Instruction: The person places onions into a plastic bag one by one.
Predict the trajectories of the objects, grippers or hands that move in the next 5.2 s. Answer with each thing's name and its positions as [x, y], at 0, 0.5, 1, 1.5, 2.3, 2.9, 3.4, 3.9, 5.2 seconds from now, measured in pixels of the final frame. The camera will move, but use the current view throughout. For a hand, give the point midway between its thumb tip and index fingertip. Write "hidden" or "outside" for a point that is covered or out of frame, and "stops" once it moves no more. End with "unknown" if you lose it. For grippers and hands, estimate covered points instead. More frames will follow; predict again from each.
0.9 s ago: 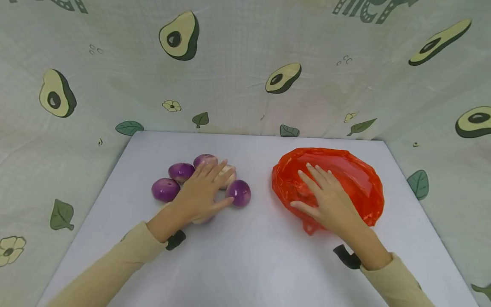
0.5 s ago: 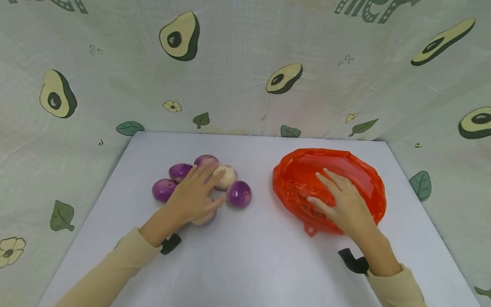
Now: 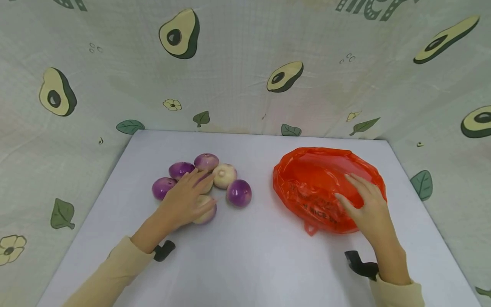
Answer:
white and purple onion: [203, 210] [203, 210] [203, 210] [203, 210] [205, 208] [206, 208] [206, 207] [209, 206] [295, 200]
left hand: [213, 189] [208, 197] [205, 201] [202, 205] [206, 207] [208, 210] [207, 209] [210, 208] [299, 203]
right hand: [346, 187] [369, 188] [389, 188] [394, 187] [393, 190] [391, 194] [392, 195] [388, 194] [382, 191]

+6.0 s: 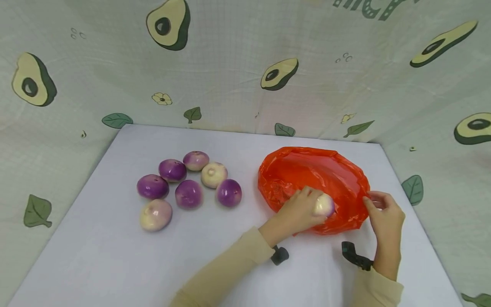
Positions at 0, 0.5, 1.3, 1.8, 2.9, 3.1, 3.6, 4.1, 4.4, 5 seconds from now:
purple onion with white end: [229, 193] [229, 193] [229, 193] [229, 193] [229, 193] [229, 193] [228, 192] [229, 193] [229, 193] [246, 177]
left hand: [327, 210] [332, 212] [324, 208] [292, 197] [236, 191] [231, 190] stops

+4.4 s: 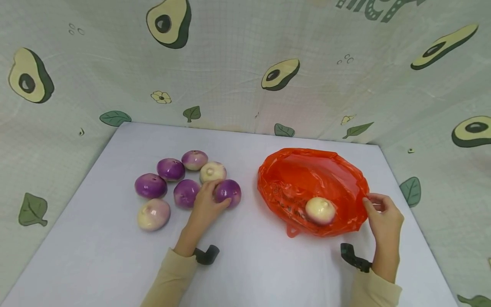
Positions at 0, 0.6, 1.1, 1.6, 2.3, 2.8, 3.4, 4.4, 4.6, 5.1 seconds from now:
purple onion with white end: [228, 193] [246, 177] [240, 173] [240, 171] [241, 170] [246, 169] [270, 179] [299, 193] [299, 194] [305, 208]
left hand: [226, 191] [228, 191] [238, 181] [237, 166] [240, 168] [244, 169] [273, 180] [303, 196] [305, 199] [306, 204]

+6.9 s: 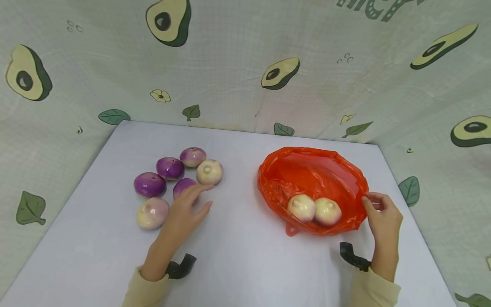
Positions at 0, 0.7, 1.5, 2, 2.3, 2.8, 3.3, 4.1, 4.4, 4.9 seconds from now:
pale pink and white onion: [153, 213] [153, 213] [153, 213] [152, 213] [152, 214] [156, 210] [171, 205] [197, 186] [214, 179] [241, 174]
left hand: [210, 198] [173, 208] [144, 216] [146, 218] [146, 218] [151, 215] [166, 209] [194, 189] [211, 183] [240, 176]

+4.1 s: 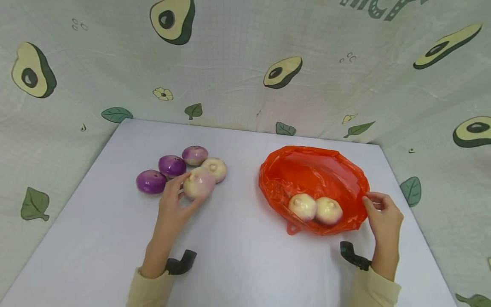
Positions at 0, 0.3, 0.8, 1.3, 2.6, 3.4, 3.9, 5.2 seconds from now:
pale pink and white onion: [199, 184] [216, 177] [243, 172] [272, 176] [283, 189] [289, 195] hidden [288, 197]
left hand: [196, 187] [213, 181] [242, 175] [272, 178] [293, 192] [299, 195] [307, 199] [222, 183]

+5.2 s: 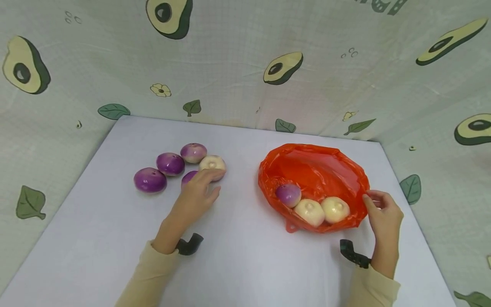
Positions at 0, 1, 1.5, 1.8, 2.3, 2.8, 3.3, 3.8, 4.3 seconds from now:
purple onion with white end: [192, 182] [196, 185] [200, 185] [199, 186] [197, 186] [203, 193] [221, 193] [256, 181] [285, 175]
left hand: [221, 182] [197, 183] [203, 184] [202, 184] [199, 186] [206, 192] [225, 191] [259, 178] [288, 173]

